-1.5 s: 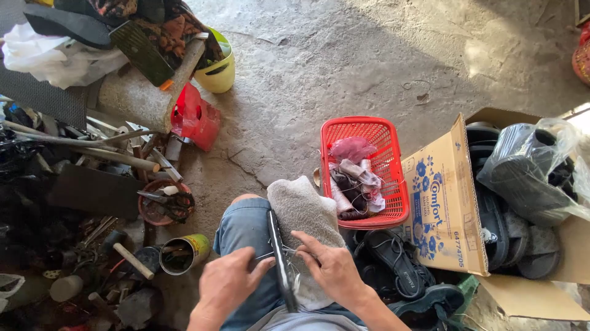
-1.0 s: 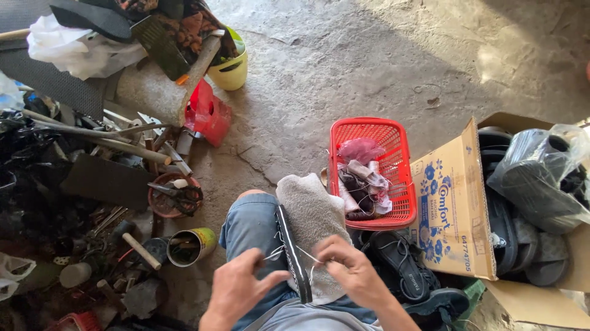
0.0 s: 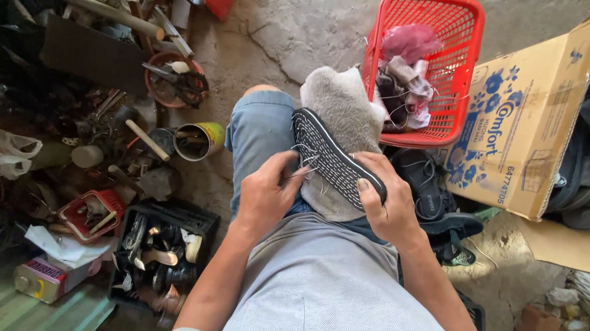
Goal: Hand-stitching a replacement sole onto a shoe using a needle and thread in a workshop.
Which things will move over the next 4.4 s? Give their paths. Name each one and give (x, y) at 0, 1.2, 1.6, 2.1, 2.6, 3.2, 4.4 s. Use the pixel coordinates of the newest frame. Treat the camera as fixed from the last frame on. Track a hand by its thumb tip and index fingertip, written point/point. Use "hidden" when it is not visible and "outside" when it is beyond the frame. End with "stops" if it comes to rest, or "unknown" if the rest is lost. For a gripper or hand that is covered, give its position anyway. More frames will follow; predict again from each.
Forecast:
black shoe sole with white stitching: (337, 161) (339, 159) (339, 160) (339, 157) (339, 157) (333, 164) (349, 161)
wooden-handled stitching awl: (291, 171) (298, 175) (301, 194) (302, 184) (302, 174) (301, 181) (309, 178)
white thread: (305, 158) (315, 161) (316, 172) (315, 159) (317, 163) (386, 165) (331, 168)
left hand: (307, 168)/(299, 157) (311, 165)/(310, 163) (318, 193)/(314, 186) (303, 155)/(306, 160) (313, 168)/(315, 162) (316, 178)/(318, 173) (324, 172)/(328, 170)
right hand: (359, 179)/(352, 155) (364, 182)/(362, 180) (364, 181)/(364, 188) (364, 180)/(366, 192) (358, 184)/(363, 194) (485, 159)/(458, 186) (363, 186)/(372, 180)

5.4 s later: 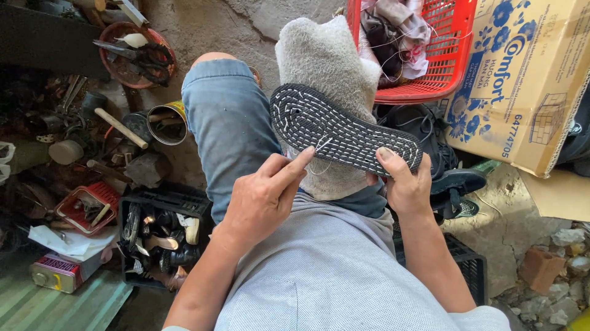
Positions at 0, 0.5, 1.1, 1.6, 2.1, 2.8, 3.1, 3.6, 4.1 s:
black shoe sole with white stitching: (345, 134) (328, 148) (277, 150) (277, 149) (277, 148) (259, 152) (274, 154) (297, 148) (290, 149)
wooden-handled stitching awl: (312, 154) (303, 151) (259, 148) (258, 146) (257, 147) (213, 168) (218, 181) (261, 164) (257, 181)
white thread: (322, 150) (309, 150) (292, 156) (292, 156) (294, 145) (284, 148) (286, 157) (344, 160) (276, 150)
left hand: (299, 173)/(314, 151) (282, 174)/(305, 153) (249, 152)/(263, 147) (253, 147)/(262, 143) (253, 147)/(263, 143) (235, 171)/(213, 176) (256, 182)/(214, 188) (297, 177)/(257, 169) (285, 172)/(283, 170)
right hand: (377, 151)/(369, 164) (340, 180)/(349, 166) (336, 160)/(342, 170) (306, 141)/(303, 143) (305, 139)/(290, 131) (304, 149)/(291, 131) (306, 165)/(300, 169) (393, 181)/(394, 194) (310, 191)/(309, 143)

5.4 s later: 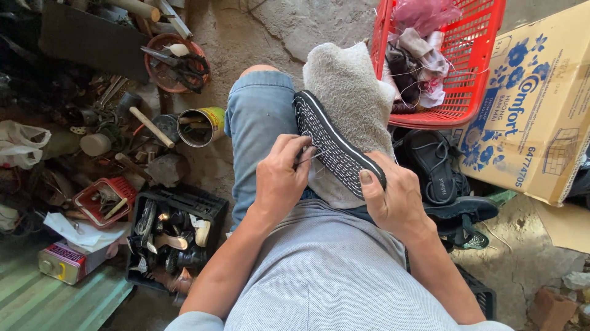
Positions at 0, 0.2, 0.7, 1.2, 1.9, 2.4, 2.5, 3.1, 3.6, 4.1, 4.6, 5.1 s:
black shoe sole with white stitching: (336, 147) (336, 147) (333, 150) (332, 148) (342, 144) (360, 140) (360, 140) (361, 143) (338, 144) (306, 152) stops
wooden-handled stitching awl: (301, 159) (302, 163) (298, 169) (305, 169) (306, 169) (334, 157) (337, 157) (337, 156) hidden hidden hidden hidden
white thread: (310, 147) (317, 152) (383, 148) (369, 164) (325, 156) (345, 154) (345, 154) (345, 152) (356, 138) (367, 124) (339, 139) (356, 133)
left hand: (312, 148)/(311, 142) (314, 156)/(314, 153) (316, 162)/(318, 161) (319, 164)/(321, 162) (322, 163)/(324, 159) (320, 178)/(332, 157) (321, 174)/(336, 156) (319, 174)/(339, 159) (308, 163)/(332, 148) (286, 156)/(300, 151) (287, 145)/(292, 151) (288, 144)/(295, 151)
right hand: (365, 172)/(354, 166) (364, 171)/(354, 167) (439, 142)/(434, 159) (352, 196)/(362, 153) (355, 174)/(366, 182) (391, 158)/(386, 173) (388, 159)/(385, 172) (369, 173)/(375, 178) (340, 176)/(351, 156) (412, 128)/(425, 107) (332, 143)/(336, 142) (336, 151)/(325, 143)

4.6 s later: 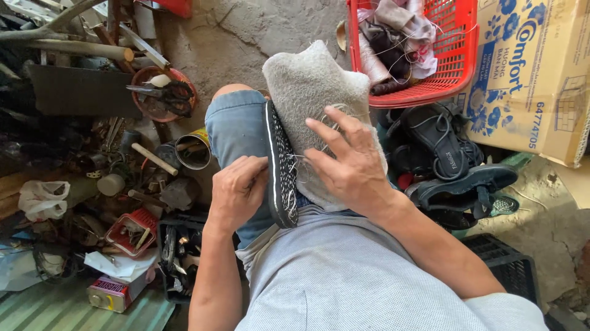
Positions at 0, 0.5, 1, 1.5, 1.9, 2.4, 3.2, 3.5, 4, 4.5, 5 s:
black shoe sole with white stitching: (281, 164) (282, 164) (282, 166) (266, 169) (296, 166) (304, 156) (308, 150) stops
wooden-handled stitching awl: hidden hidden (265, 174) (216, 203) (281, 187) (277, 190) (281, 185) (287, 185) (285, 186) (281, 183) (286, 186)
white thread: (313, 149) (329, 139) (328, 140) (288, 169) (339, 176) (290, 170) (295, 164) stops
left hand: (264, 164)/(270, 170) (264, 164)/(272, 170) (266, 175)/(269, 172) (238, 203)/(213, 216) (309, 197)/(279, 187) (287, 187)/(288, 185) (290, 172)/(292, 166) (303, 175)/(303, 173) (300, 174)/(300, 172) (290, 173)/(292, 170) (307, 172)/(298, 170)
right hand: (304, 157)/(309, 154) (310, 163)/(298, 158) (309, 167)/(298, 146) (301, 173)/(293, 168) (394, 205)/(372, 210) (329, 183)/(320, 150) (332, 179)/(324, 147) stops

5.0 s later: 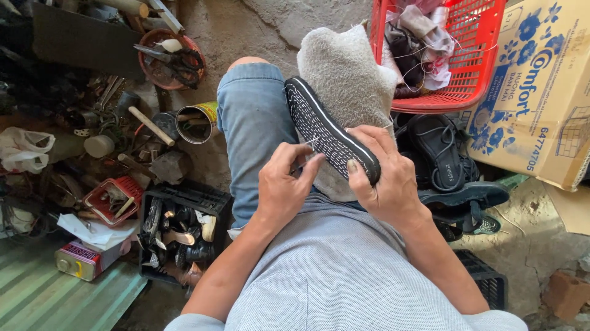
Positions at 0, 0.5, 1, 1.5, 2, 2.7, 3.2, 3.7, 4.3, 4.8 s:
black shoe sole with white stitching: (330, 131) (331, 135) (326, 139) (325, 139) (361, 137) (364, 154) (360, 152) (356, 152) (336, 158) (324, 172)
wooden-handled stitching awl: (299, 165) (298, 166) (296, 165) (302, 165) (290, 167) (270, 170) (270, 169) (267, 169) (264, 212) (278, 253)
white thread: (313, 143) (312, 146) (402, 146) (375, 156) hidden hidden hidden hidden hidden (400, 197)
left hand: (322, 154)/(313, 151) (315, 151)/(316, 150) (313, 153)/(314, 150) (312, 152)/(317, 152) (296, 147)/(289, 124) (299, 163)/(281, 119) (298, 160)/(281, 118) (300, 157)/(280, 117) (266, 188)/(263, 166) (284, 235)/(270, 194)
right hand: (350, 163)/(347, 133) (346, 181)/(359, 165) (458, 148)/(436, 180) (353, 192)/(353, 178) (390, 162)/(388, 166) (425, 165)/(420, 185) (418, 164)/(418, 182) (414, 160)/(411, 181) (435, 199)/(417, 176) (441, 217)/(427, 210)

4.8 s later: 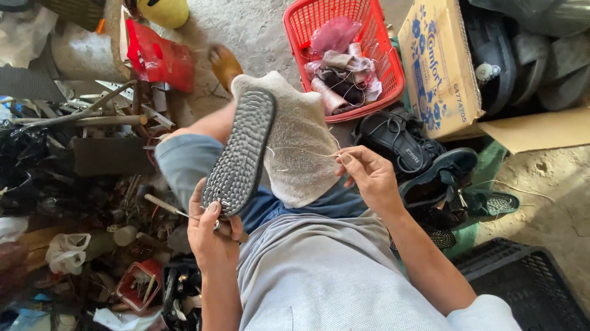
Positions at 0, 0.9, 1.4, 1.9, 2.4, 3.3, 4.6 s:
black shoe sole with white stitching: (240, 153) (215, 146) (228, 117) (261, 119) (254, 114) (268, 124) (275, 135)
wooden-handled stitching awl: (221, 228) (216, 221) (220, 171) (247, 175) (236, 181) (245, 165) (233, 150)
white thread: (302, 152) (288, 164) (274, 120) (283, 122) (291, 124) (270, 122) (270, 122)
left hand: (216, 205)/(207, 183) (223, 200)/(219, 195) (227, 153)/(226, 156) (253, 156)/(254, 150) (244, 162)/(248, 154) (257, 161)/(262, 155) (246, 150)/(251, 141)
right hand: (344, 158)/(336, 159) (312, 203)/(310, 192) (300, 120)/(303, 95) (280, 111)/(281, 78) (291, 113)/(291, 131) (302, 121)/(297, 118) (277, 143)/(277, 124)

